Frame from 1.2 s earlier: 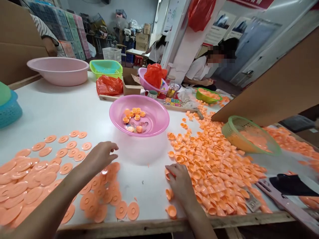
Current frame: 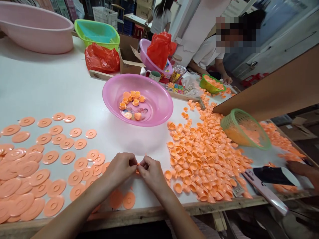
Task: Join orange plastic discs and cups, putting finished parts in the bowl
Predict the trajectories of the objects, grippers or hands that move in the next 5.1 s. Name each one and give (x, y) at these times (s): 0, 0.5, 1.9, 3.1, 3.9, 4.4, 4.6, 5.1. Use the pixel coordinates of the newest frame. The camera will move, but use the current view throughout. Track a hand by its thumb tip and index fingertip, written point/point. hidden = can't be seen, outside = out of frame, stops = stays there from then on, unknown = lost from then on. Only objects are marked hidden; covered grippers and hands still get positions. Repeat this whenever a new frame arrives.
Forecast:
orange plastic cup: (138, 167) (138, 164) (141, 174) (146, 175) (139, 171) (136, 173) (134, 173) hidden
left hand: (134, 167)/(137, 169) (137, 164)/(135, 170) (143, 170)/(142, 169) (138, 173)/(139, 173) (141, 171)/(138, 176) (141, 178)/(140, 167) (134, 172)/(136, 161) (120, 114)/(116, 108)
right hand: (142, 167)/(141, 170) (140, 166)/(139, 169) (143, 176)/(142, 168) (149, 170)/(148, 173) (144, 170)/(140, 172) (148, 173)/(141, 172) (169, 146)/(167, 143) (171, 152)/(167, 152)

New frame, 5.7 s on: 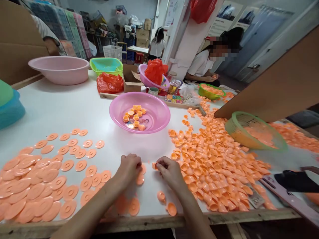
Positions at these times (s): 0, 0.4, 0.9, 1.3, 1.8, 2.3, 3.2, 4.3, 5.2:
orange plastic disc: (142, 169) (143, 171) (142, 170) (146, 151) hidden hidden hidden hidden hidden
orange plastic cup: (155, 166) (145, 169) (143, 166) (146, 151) hidden hidden hidden hidden hidden
orange plastic disc: (140, 179) (147, 184) (147, 184) (147, 184) (147, 184) (146, 179) hidden hidden hidden
orange plastic cup: (161, 197) (161, 197) (161, 197) (161, 197) (153, 183) (148, 179) hidden hidden hidden
orange plastic cup: (171, 209) (171, 209) (171, 209) (171, 209) (171, 209) (167, 201) (160, 189) (145, 170) hidden
left hand: (134, 164)/(137, 168) (138, 169)/(139, 173) (140, 166)/(140, 170) (140, 147)/(141, 151) (140, 184)/(145, 179) (145, 181)/(145, 182) (126, 150)/(128, 149) (142, 171)/(143, 175) (136, 132)/(135, 132)
right hand: (157, 164)/(156, 166) (149, 169)/(148, 172) (147, 168)/(146, 171) (167, 160)/(161, 158) (158, 178)/(156, 180) (152, 181)/(151, 185) (160, 190)/(156, 185) (147, 173)/(147, 174) (167, 163)/(162, 163)

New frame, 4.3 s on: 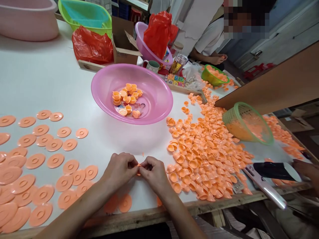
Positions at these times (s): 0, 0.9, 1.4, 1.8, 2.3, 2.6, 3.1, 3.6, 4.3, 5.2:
orange plastic disc: hidden hidden (137, 181) (138, 182) (138, 177) (141, 147) hidden hidden hidden hidden
orange plastic cup: hidden (165, 158) (147, 182) (139, 181) (139, 176) (141, 147) hidden hidden hidden hidden
orange plastic disc: hidden hidden hidden hidden hidden hidden (120, 196) (139, 180) (136, 181) (137, 176)
orange plastic cup: hidden hidden hidden hidden hidden hidden (170, 161) (162, 173) (139, 178) (138, 175)
left hand: (136, 167)/(137, 171) (131, 126)/(129, 125) (137, 181)/(140, 176) (138, 182)/(139, 181) (135, 178)/(133, 186) (134, 144)/(134, 148) (114, 192)/(120, 192) (134, 184)/(142, 175) (140, 185)/(140, 181) (135, 177)/(133, 185)
right hand: (142, 168)/(141, 170) (164, 157)/(159, 157) (149, 179)/(148, 181) (143, 178)/(142, 184) (142, 180)/(141, 187) (175, 171)/(163, 163) (176, 159)/(173, 153) (175, 158)/(169, 156) (143, 178)/(142, 184) (141, 178)/(138, 182)

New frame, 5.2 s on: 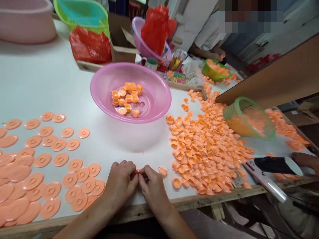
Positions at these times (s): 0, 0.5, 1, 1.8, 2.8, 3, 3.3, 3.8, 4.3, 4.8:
orange plastic disc: (138, 172) (129, 116) hidden hidden hidden hidden hidden hidden hidden hidden
orange plastic cup: (139, 171) (130, 116) hidden hidden hidden hidden hidden hidden hidden hidden
orange plastic disc: hidden hidden (123, 166) (131, 172) (130, 166) (132, 167) (133, 168) (130, 178) (139, 134) hidden
orange plastic cup: (162, 171) (160, 173) (149, 166) (132, 169) (131, 165) (133, 165) (133, 168) (130, 181) (140, 134) hidden
orange plastic cup: (161, 197) (161, 197) (161, 197) (161, 197) (161, 197) (161, 197) (161, 197) (161, 197) (161, 197) (153, 187)
left hand: (135, 173)/(134, 180) (127, 124)/(123, 120) (115, 165)/(120, 167) (132, 172)/(132, 171) (130, 165)/(127, 173) (129, 165)/(128, 168) (128, 167)/(130, 165) (130, 181)/(133, 175) (144, 139)/(141, 130) (111, 185)/(112, 186)
right hand: (141, 173)/(138, 178) (159, 173)/(158, 176) (150, 168)/(147, 172) (137, 167)/(135, 171) (135, 166)/(133, 172) (135, 166)/(133, 170) (138, 170)/(135, 168) (133, 185)/(130, 179) (161, 177)/(159, 171) (157, 182)/(152, 185)

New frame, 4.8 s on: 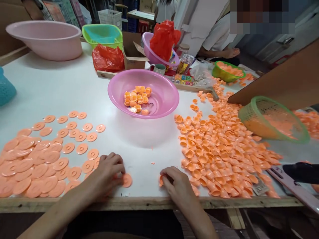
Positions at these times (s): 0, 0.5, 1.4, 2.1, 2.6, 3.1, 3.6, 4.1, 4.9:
orange plastic disc: (127, 180) (143, 172) (146, 169) hidden hidden hidden hidden hidden hidden
orange plastic cup: (161, 180) (145, 171) (146, 166) hidden hidden hidden hidden hidden hidden
orange plastic disc: hidden hidden hidden (110, 169) (149, 169) (135, 162) (136, 158) (135, 161) hidden
orange plastic cup: hidden hidden hidden (175, 152) (156, 165) (137, 163) (137, 157) (135, 159) hidden
orange plastic disc: hidden hidden hidden (118, 173) (118, 173) hidden hidden hidden (150, 176)
left hand: (123, 175)/(123, 176) (141, 171)/(143, 173) (142, 164)/(140, 171) (108, 164)/(113, 165) (143, 174)/(148, 164) (136, 164)/(138, 160) (133, 159)/(133, 164) (134, 156)/(132, 161) (146, 176)/(150, 173)
right hand: (165, 177)/(160, 180) (149, 169)/(147, 173) (155, 162)/(152, 165) (176, 150)/(177, 147) (157, 159)/(157, 162) (142, 159)/(140, 161) (140, 159)/(139, 164) (147, 156)/(142, 157) (163, 177)/(160, 171)

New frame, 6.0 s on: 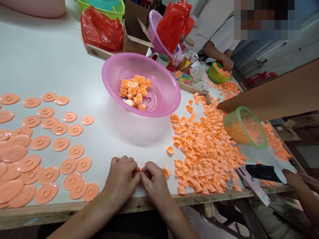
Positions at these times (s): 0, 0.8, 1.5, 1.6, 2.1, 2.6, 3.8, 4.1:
orange plastic disc: (139, 171) (135, 172) (143, 164) (150, 135) hidden hidden hidden hidden
orange plastic cup: (141, 169) (136, 180) (144, 170) (151, 138) hidden hidden hidden hidden
orange plastic disc: hidden hidden hidden hidden (90, 163) hidden (121, 173) (121, 171)
orange plastic cup: (170, 151) (170, 151) (170, 151) (170, 151) (170, 146) (135, 164) (122, 171) (122, 170)
left hand: (136, 170)/(135, 176) (136, 182)/(138, 169) (146, 165)/(148, 159) (155, 136)/(152, 128) (91, 163)/(95, 165) (120, 173)/(128, 164) (117, 165)/(122, 169) (120, 169)/(121, 174)
right hand: (142, 172)/(143, 177) (136, 181)/(138, 174) (145, 172)/(145, 162) (157, 163)/(159, 148) (168, 149)/(167, 146) (138, 167)/(133, 168) (125, 177)/(118, 181) (128, 180)/(119, 184)

